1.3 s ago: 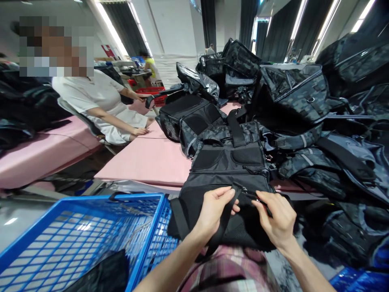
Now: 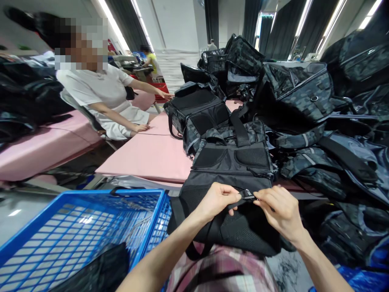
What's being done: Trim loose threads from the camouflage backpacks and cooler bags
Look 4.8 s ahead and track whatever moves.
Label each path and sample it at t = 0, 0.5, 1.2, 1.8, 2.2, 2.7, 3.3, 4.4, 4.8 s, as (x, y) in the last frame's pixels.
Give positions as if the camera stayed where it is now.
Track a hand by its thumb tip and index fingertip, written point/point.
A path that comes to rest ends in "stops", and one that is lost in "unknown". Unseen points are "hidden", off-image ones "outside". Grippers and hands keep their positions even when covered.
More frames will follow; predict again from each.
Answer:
camouflage cooler backpack: (228, 185) (230, 185) (222, 186) (227, 185) (226, 186) (231, 185) (228, 185) (221, 193) (226, 196)
small black thread snips: (250, 197) (251, 200) (255, 198) (258, 196) (269, 193) (336, 213) (310, 222) hidden hidden
left hand: (243, 196)/(241, 202) (243, 198)/(240, 205) (246, 201)/(247, 206) (242, 193)/(241, 203) (248, 197)/(248, 206) (206, 211)/(205, 211) (253, 201)/(246, 192) (193, 185)/(192, 187) (170, 179)/(172, 186)
right hand: (259, 201)/(256, 198) (259, 202)/(255, 200) (250, 197)/(246, 189) (258, 199)/(255, 194) (262, 197)/(260, 191) (319, 204)/(324, 211) (299, 219)/(299, 217) unknown

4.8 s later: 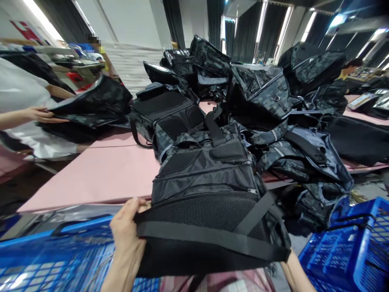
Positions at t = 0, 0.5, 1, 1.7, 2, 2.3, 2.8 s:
camouflage cooler backpack: (210, 203) (220, 164) (220, 167) (222, 166) (219, 167) (216, 168) (215, 168)
small black thread snips: hidden (268, 121) (290, 123) (275, 173) (273, 173) (271, 173) (269, 173)
left hand: (138, 201)/(142, 208) (185, 184)/(180, 171) (239, 153)/(234, 155) stops

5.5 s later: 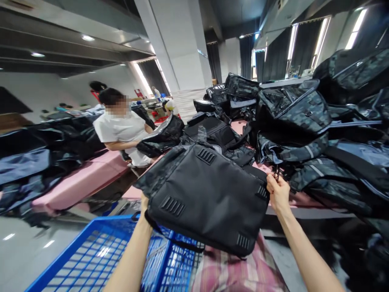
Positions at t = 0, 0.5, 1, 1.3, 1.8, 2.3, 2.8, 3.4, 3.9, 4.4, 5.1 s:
camouflage cooler backpack: (205, 195) (200, 181) (214, 211) (214, 228) (199, 243) (209, 261) (208, 262) (208, 266) (204, 264) (209, 234) (208, 231)
small black thread snips: (277, 173) (277, 167) (266, 163) (218, 192) (231, 237) (252, 273) (234, 225) (233, 247) (239, 269) (264, 214) (250, 212)
right hand: (266, 175)/(267, 174) (270, 167)/(270, 168) (256, 166)/(253, 164) (213, 197)/(214, 203) (224, 236)/(224, 245) (240, 291)/(242, 291) (233, 235)/(229, 218) (233, 246)/(239, 245) (239, 271)/(247, 278) (259, 214)/(260, 208) (252, 211)/(243, 204)

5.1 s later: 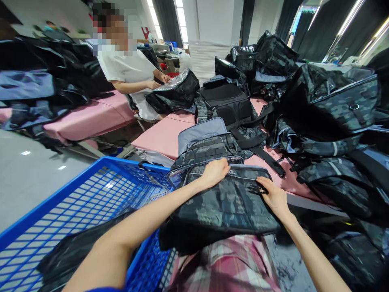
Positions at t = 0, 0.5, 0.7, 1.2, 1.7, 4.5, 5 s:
camouflage cooler backpack: (219, 193) (212, 197) (216, 199) (215, 206) (223, 202) (230, 204) (240, 218)
small black thread snips: (260, 189) (242, 169) (225, 166) (238, 172) (242, 170) (275, 170) (298, 216)
left hand: (228, 168)/(226, 170) (184, 174)/(178, 179) (184, 183)/(179, 188) (201, 176)/(214, 175) (180, 187)/(180, 191) unknown
right hand: (263, 189)/(255, 180) (240, 171)/(235, 165) (220, 166)/(221, 167) (229, 175)/(229, 176) (234, 173)/(236, 171) (266, 174)/(260, 181) (281, 218)/(276, 226)

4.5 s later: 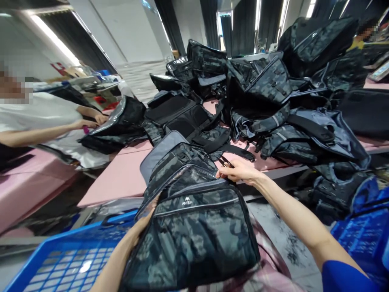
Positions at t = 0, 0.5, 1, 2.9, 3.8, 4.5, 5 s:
camouflage cooler backpack: (191, 217) (194, 229) (187, 221) (206, 185) (204, 183) (205, 182) (200, 184)
small black thread snips: (226, 162) (248, 195) hidden (234, 211) (236, 221) (236, 218) (262, 196)
right hand: (217, 170)/(218, 178) (232, 206)/(235, 214) (266, 192)/(261, 197) (230, 220)/(230, 217) (235, 223)/(233, 224) (237, 219)/(235, 217) (259, 199)/(257, 192)

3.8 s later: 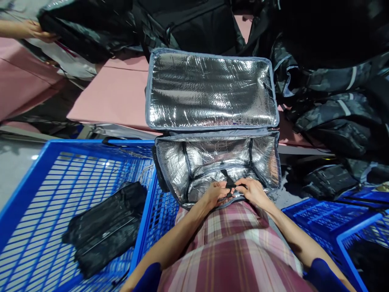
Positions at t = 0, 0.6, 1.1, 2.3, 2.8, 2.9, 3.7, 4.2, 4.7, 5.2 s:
camouflage cooler backpack: (214, 138) (215, 137) (209, 137) (226, 142) (229, 146) (229, 147) (221, 151) (220, 150) stops
small black thread snips: (239, 186) (240, 183) (283, 176) (279, 187) (302, 173) (307, 170) (287, 132) (252, 128) (227, 126) (220, 126)
left hand: (232, 191)/(234, 188) (235, 190)/(235, 189) (229, 183)/(229, 184) (177, 206)/(174, 200) (169, 190)/(167, 193) (164, 175)/(160, 180) (224, 130)/(223, 134) (218, 130)/(221, 134) (212, 126)/(213, 132) (211, 126)/(212, 134)
right hand: (238, 187)/(236, 186) (242, 184)/(239, 181) (279, 178)/(277, 169) (267, 192)/(271, 186) unknown

